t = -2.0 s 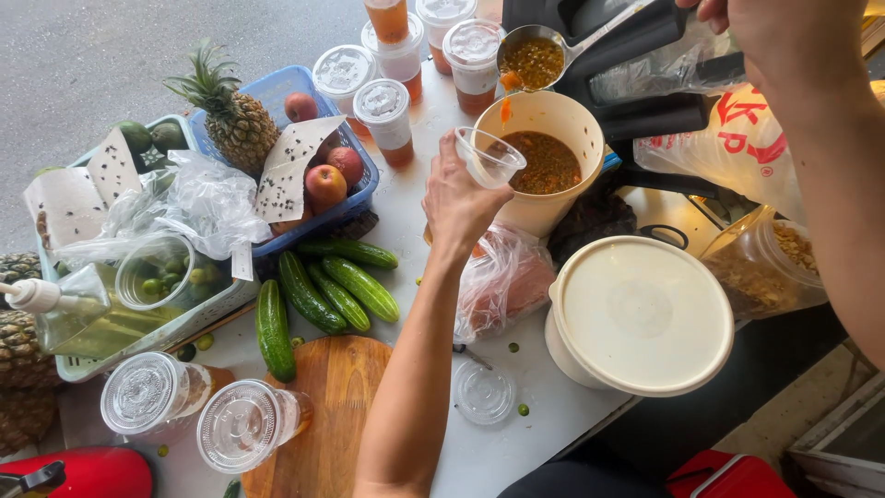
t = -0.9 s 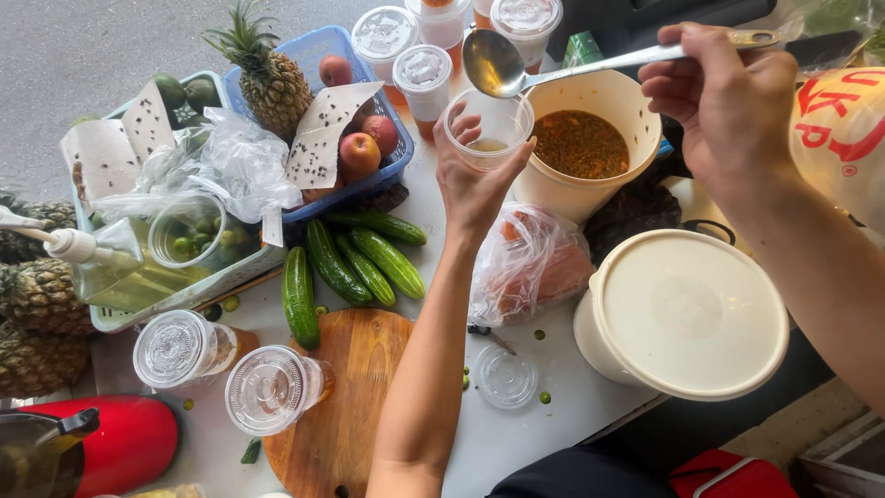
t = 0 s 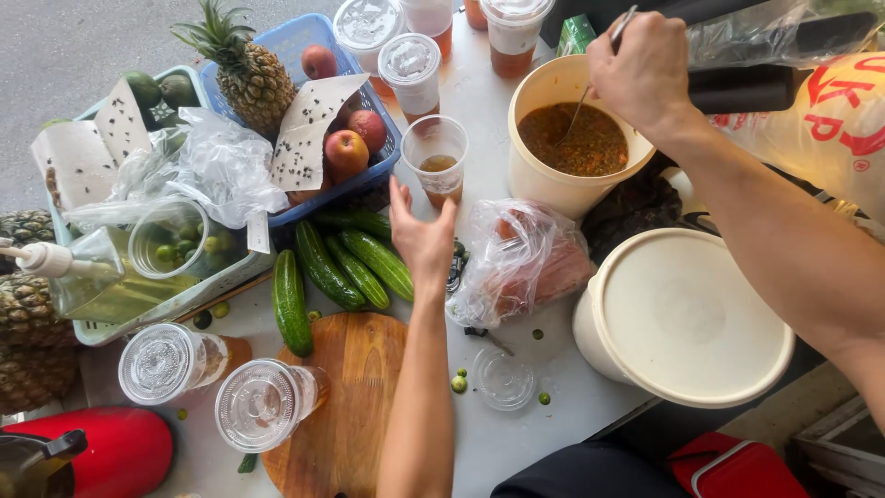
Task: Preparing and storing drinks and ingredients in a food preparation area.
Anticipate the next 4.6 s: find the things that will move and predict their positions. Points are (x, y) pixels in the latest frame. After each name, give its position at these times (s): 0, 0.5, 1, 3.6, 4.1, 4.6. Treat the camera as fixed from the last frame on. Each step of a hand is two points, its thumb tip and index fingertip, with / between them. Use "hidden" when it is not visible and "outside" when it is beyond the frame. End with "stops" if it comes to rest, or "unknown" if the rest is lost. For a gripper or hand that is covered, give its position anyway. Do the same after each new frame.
metal ladle: (592, 80) (653, 82) (650, 99) (653, 98) (676, 85) (666, 76)
clear plastic cup of tea: (272, 401) (282, 394) (280, 399) (326, 414) (326, 414) (327, 395)
clear plastic cup lid: (257, 405) (265, 396) (264, 401) (252, 445) (281, 450) (305, 455)
left hand: (448, 201)/(393, 175) (327, 365)/(223, 392) (315, 371)/(200, 416) (255, 432)/(226, 430) (367, 444)/(274, 417) (389, 462)/(310, 434)
right hand: (604, 33)/(610, 64) (705, 37)/(691, 63) (693, 51)/(680, 72) (729, 62)/(709, 69) (740, 32)/(720, 50) (734, 12)/(715, 34)

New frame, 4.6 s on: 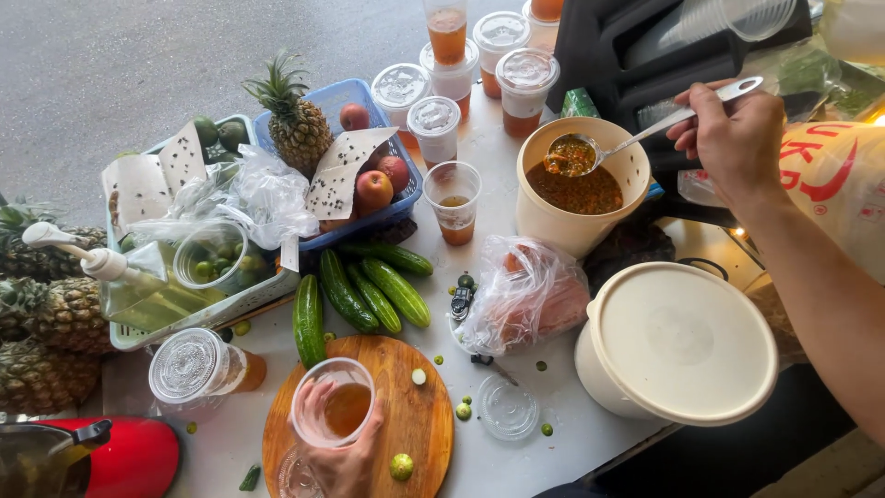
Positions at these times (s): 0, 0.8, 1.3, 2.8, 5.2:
metal ladle: (643, 134) (680, 109) (662, 142) (613, 200) (613, 200)
clear plastic cup of tea: (336, 405) (536, 205) (540, 198) (361, 409) hidden
clear plastic cup lid: (506, 408) (506, 408) (506, 408) (451, 383) hidden
left hand: (389, 481)/(315, 446) (565, 231)/(509, 177) (573, 223)/(513, 168) (397, 429)/(332, 392) (222, 423)/(176, 434)
right hand: (695, 88)/(682, 104) (762, 47)/(733, 86) (759, 107)/(736, 123) (452, 435)/(402, 365) (261, 229)/(201, 193)

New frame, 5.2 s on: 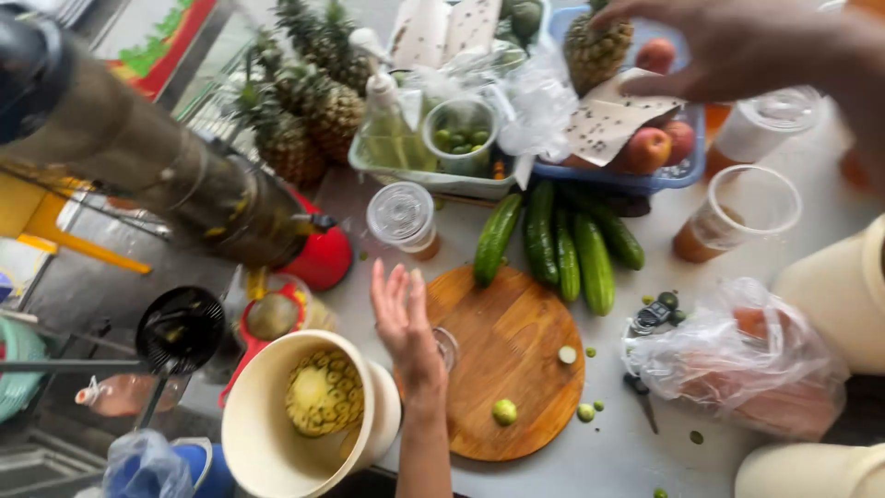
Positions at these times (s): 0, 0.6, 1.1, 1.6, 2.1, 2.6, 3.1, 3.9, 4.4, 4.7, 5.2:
clear plastic cup of tea: (733, 214) (733, 214) (733, 214) (733, 214) (733, 214) (733, 214) (733, 214) (717, 206) outside outside outside
clear plastic cup of tea: (407, 223) (422, 231) outside (781, 2) stops
clear plastic cup of tea: (758, 127) (758, 127) (758, 127) (758, 127) (758, 127) (758, 127) (758, 127) (758, 127) (758, 127) (758, 127) (814, 112)
clear plastic cup lid: (442, 349) (442, 349) (442, 349) (442, 349) (442, 349) (437, 348) (590, 293) (734, 190) outside outside outside
left hand: (419, 278)/(378, 260) (421, 324)/(395, 294) (480, 301)/(449, 273) (530, 293)/(504, 264) (481, 334)/(449, 299) (462, 365)/(431, 321) (608, 327)/(572, 244) (751, 232)/(715, 179) (774, 200)/(728, 161) (785, 190)/(722, 157) (818, 148)/(762, 111)
right hand: (568, 136)/(535, 67) (423, 242)/(385, 189) outside outside (749, 122)/(769, 51) (555, 355)/(532, 300) (614, 321)/(581, 268) (692, 223)/(707, 167) outside outside outside

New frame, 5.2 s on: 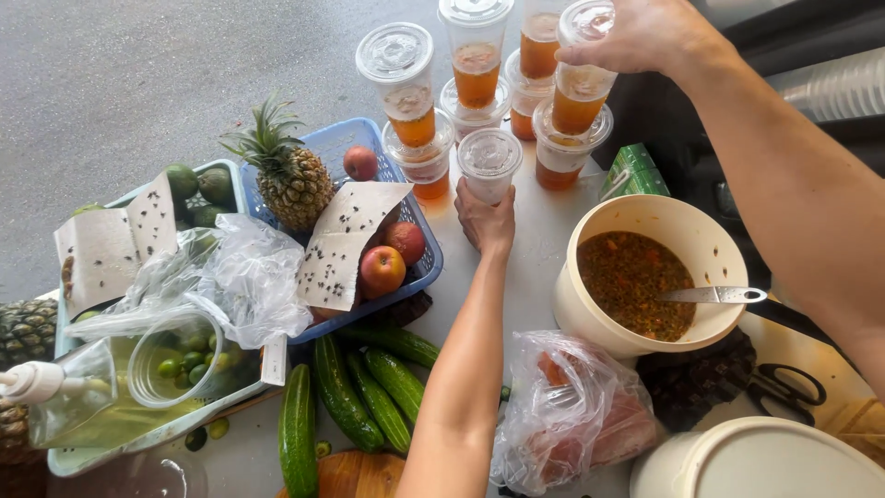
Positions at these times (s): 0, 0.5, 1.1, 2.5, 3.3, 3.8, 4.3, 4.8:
metal ladle: (708, 295) (708, 295) (708, 295) (708, 295) (799, 258) outside hidden hidden
open cream pitcher of passion fruit pulp: (650, 277) (650, 277) (650, 277) (650, 277) (704, 264) outside outside hidden
lidded cream pitcher: (761, 463) (761, 463) (775, 488) outside outside outside outside outside
clear plastic cup of tea: (582, 76) (595, 119) (595, 119) (595, 119) (595, 119) (595, 119) hidden hidden
left hand: (512, 189)/(458, 177) (527, 272)/(497, 250) outside outside outside outside outside outside
right hand: (565, 59)/(606, 15) (657, 175)/(682, 152) (757, 347)/(737, 349) (766, 383)/(731, 391) (802, 293)/(794, 305) outside unknown

